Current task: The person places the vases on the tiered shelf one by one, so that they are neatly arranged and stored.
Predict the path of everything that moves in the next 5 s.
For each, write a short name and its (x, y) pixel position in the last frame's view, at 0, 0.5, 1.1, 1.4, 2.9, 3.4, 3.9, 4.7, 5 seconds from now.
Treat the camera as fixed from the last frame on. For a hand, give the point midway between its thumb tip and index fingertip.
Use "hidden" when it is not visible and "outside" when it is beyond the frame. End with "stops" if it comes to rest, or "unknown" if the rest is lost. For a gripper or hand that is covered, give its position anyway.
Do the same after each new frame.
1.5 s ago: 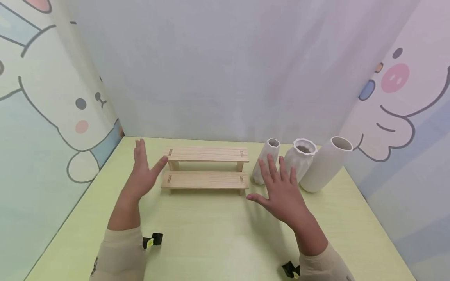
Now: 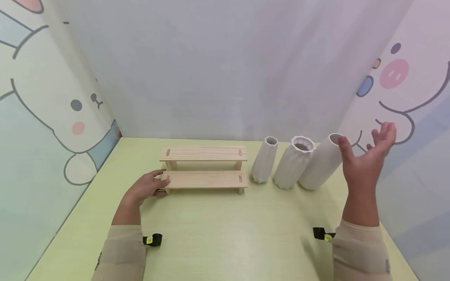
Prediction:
tall smooth white vase: (324, 162) (324, 162) (322, 162) (322, 162) (317, 184) (298, 188) (285, 190) (268, 188) (262, 183)
right hand: (371, 130) (351, 131) (338, 136) (336, 138) (330, 161) (308, 165) (293, 166) (275, 164) (267, 160)

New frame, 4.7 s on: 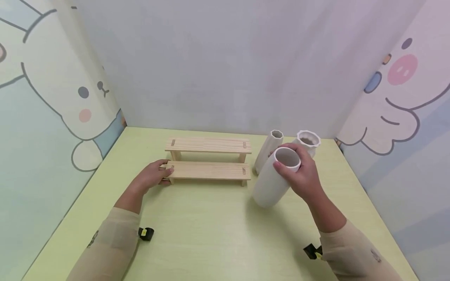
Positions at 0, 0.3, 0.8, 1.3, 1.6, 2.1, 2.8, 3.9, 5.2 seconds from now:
tall smooth white vase: (274, 180) (267, 175) (261, 169) (256, 164) (254, 161) (249, 156) (244, 150) (234, 145) (222, 143)
right hand: (280, 157) (273, 153) (263, 146) (258, 139) (256, 136) (251, 130) (245, 121) (232, 117) (216, 115)

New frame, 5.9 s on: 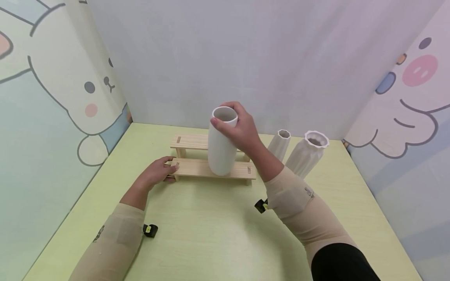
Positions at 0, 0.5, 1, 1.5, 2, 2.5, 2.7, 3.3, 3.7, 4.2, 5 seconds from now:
tall smooth white vase: (223, 142) (219, 142) (215, 141) (209, 141) (204, 141) (199, 140) (198, 140) (193, 140) (189, 141) stops
right hand: (217, 114) (211, 113) (206, 113) (199, 112) (194, 112) (187, 111) (185, 111) (180, 112) (175, 112) unknown

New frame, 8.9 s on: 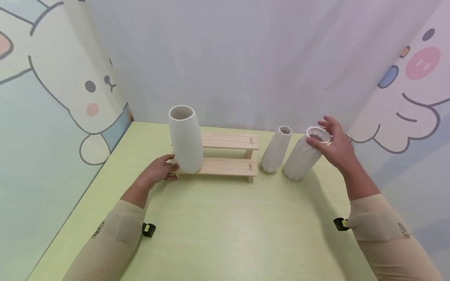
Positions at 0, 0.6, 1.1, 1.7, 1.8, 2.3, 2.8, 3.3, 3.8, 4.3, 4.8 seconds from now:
wide ribbed white vase with scalloped rim: (305, 155) (305, 154) (305, 154) (305, 154) (305, 154) (307, 155) (307, 159) (304, 164) (298, 170) (291, 171) (284, 166)
right hand: (321, 126) (316, 131) (315, 134) (315, 134) (315, 134) (317, 133) (317, 139) (313, 145) (306, 152) (298, 153) (289, 148)

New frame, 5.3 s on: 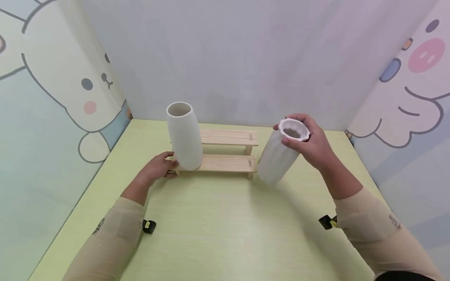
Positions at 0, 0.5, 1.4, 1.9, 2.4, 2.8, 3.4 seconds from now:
wide ribbed white vase with scalloped rim: (281, 154) (277, 146) (267, 138) (260, 137) (258, 136) (256, 138) (250, 137)
right hand: (286, 130) (282, 121) (269, 111) (262, 109) (257, 110) (255, 110) (247, 111)

